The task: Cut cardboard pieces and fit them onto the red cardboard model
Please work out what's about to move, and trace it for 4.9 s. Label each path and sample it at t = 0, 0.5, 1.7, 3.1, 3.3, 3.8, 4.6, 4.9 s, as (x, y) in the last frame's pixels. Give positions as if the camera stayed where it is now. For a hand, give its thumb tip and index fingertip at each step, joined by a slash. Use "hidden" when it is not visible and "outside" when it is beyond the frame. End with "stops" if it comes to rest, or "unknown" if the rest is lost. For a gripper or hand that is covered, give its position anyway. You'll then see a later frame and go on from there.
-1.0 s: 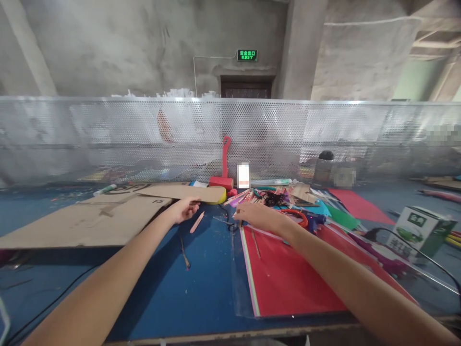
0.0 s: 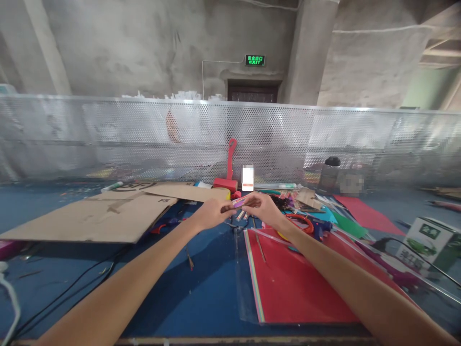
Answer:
yellow-handled scissors: (285, 222) (285, 222) (285, 222) (281, 226) (281, 226) (277, 212) (255, 207) (255, 208)
long narrow cardboard strip: (236, 207) (238, 213) (236, 206) (231, 213) (229, 211) (227, 204) (222, 193) (220, 190)
left hand: (237, 211)/(232, 217) (237, 216)/(238, 219) (231, 202)/(231, 201) (234, 202)/(227, 203) (233, 203)/(228, 200) (231, 202)/(226, 202) (224, 190)/(223, 190) (224, 191)/(221, 191)
right hand: (241, 209)/(244, 205) (240, 214)/(238, 216) (245, 216)/(244, 218) (281, 227)/(280, 215) (284, 229)/(280, 217) (276, 211)/(275, 207) (248, 208)/(249, 217) (249, 210)/(253, 220)

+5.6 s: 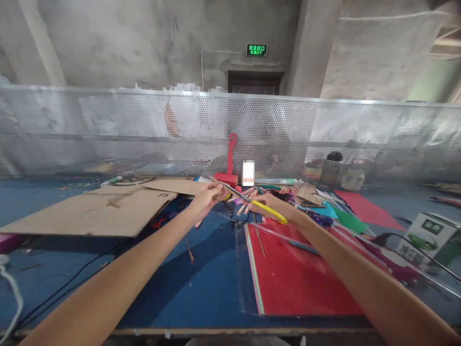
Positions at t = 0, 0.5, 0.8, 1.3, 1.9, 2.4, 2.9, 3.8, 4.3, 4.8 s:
yellow-handled scissors: (256, 203) (255, 203) (256, 200) (265, 213) (269, 224) stops
long narrow cardboard strip: (220, 185) (222, 188) (226, 190) (229, 193) (237, 214) (237, 217) (235, 202) (233, 202) (243, 210) (244, 211)
left hand: (223, 187)/(221, 187) (223, 186)/(221, 186) (225, 187)/(223, 187) (230, 191)/(226, 192) (243, 210)/(239, 211) (243, 213)/(240, 213) (238, 197)/(232, 199) (231, 197)/(229, 201) (235, 171)/(232, 170) (237, 169)/(235, 168)
right hand: (248, 208)/(257, 215) (245, 209)/(254, 214) (248, 202)/(253, 209) (262, 208)/(262, 203) (241, 206)/(243, 212) (243, 211)/(243, 215) (240, 214)/(239, 217) (246, 211)/(245, 212) (257, 210)/(253, 213) (258, 208)/(254, 210)

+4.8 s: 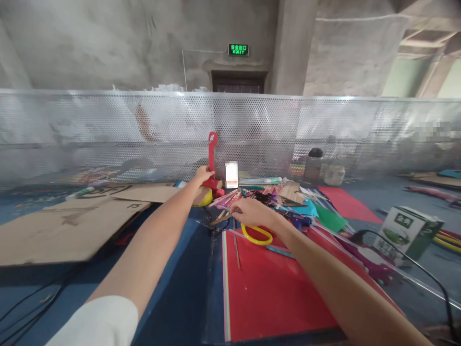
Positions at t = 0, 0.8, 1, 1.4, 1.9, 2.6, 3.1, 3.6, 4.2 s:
long narrow cardboard strip: (221, 219) (214, 234) (211, 234) (204, 228) (197, 224) (203, 220) hidden hidden (172, 234)
red cardboard model: (210, 180) (197, 223) (196, 227) (185, 228) (178, 233) (180, 235) (181, 234) (186, 232) (186, 231)
left hand: (218, 173)/(216, 172) (206, 221)/(214, 212) (204, 223)/(214, 216) (196, 218)/(208, 213) (195, 224)/(198, 220) (199, 225)/(195, 224) (196, 232)/(206, 216) (189, 232)/(204, 218) (187, 228)/(203, 217)
right hand: (235, 215)/(232, 217) (228, 220)/(228, 218) (224, 220)/(225, 219) (220, 218)/(223, 216) (214, 217)/(218, 214) (209, 221)/(212, 220) (210, 223)/(213, 224) unknown

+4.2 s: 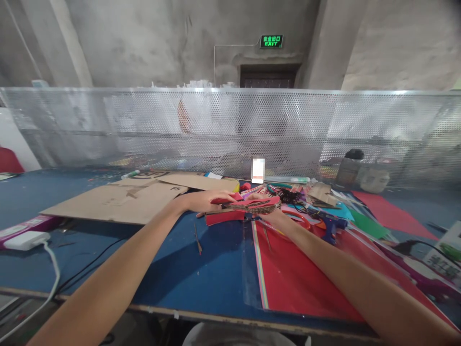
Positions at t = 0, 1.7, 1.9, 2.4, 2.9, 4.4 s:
long narrow cardboard strip: (212, 212) hidden (216, 209) (217, 210) (228, 209) (224, 210)
left hand: (225, 210)/(238, 203) (228, 207)/(238, 204) (225, 202)/(232, 201) (213, 209)/(213, 209) (210, 211)/(206, 212) (211, 209)/(213, 204)

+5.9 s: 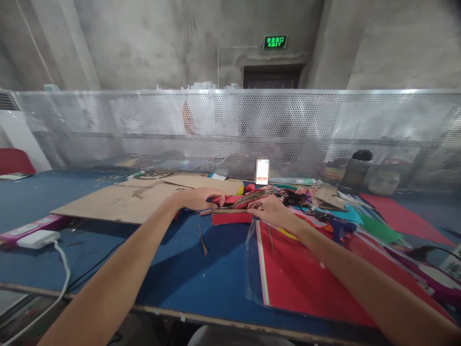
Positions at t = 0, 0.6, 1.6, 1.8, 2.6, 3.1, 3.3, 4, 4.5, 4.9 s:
yellow-handled scissors: (284, 231) (284, 231) (284, 231) (284, 231) (284, 231) (284, 231) (284, 231) (287, 217) (284, 227) (283, 226)
long narrow cardboard strip: (228, 211) (227, 212) (233, 210) (234, 210) (232, 210) (226, 250) stops
red cardboard model: (233, 213) (233, 214) (234, 213) (234, 213) (234, 209) (234, 205) (234, 204) (235, 196) (234, 186) (236, 188)

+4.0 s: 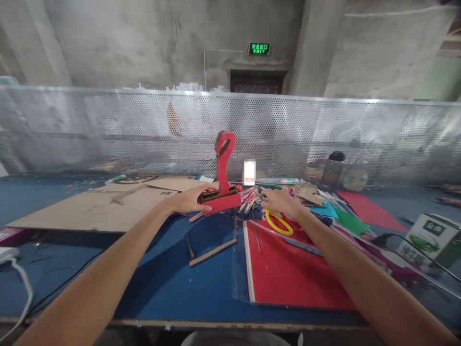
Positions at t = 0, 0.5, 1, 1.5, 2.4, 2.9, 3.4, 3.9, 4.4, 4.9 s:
yellow-handled scissors: (270, 216) (269, 226) stops
red cardboard model: (222, 198) (221, 188) (223, 190) (228, 197) (237, 186) (238, 183) (238, 184) (242, 182) (241, 186) (240, 188)
short cardboard piece: hidden hidden hidden hidden hidden (210, 187) (218, 196) (205, 187) (213, 192) (215, 191)
left hand: (213, 209)/(219, 191) (212, 195)/(213, 180) (213, 197)/(217, 183) (217, 190)/(224, 185) (220, 204)/(220, 183) (214, 190)/(216, 186) (221, 202)/(224, 195) (212, 183)/(212, 188) (215, 193)/(218, 198) (214, 194)/(212, 200)
right hand: (264, 203)/(262, 199) (265, 215)/(262, 211) (239, 202)/(240, 185) (240, 197)/(237, 186) (248, 185)/(245, 186) (251, 183)/(247, 186) (251, 182)/(245, 185) (255, 181)/(248, 183) (252, 184)/(247, 186) (251, 186)/(247, 187)

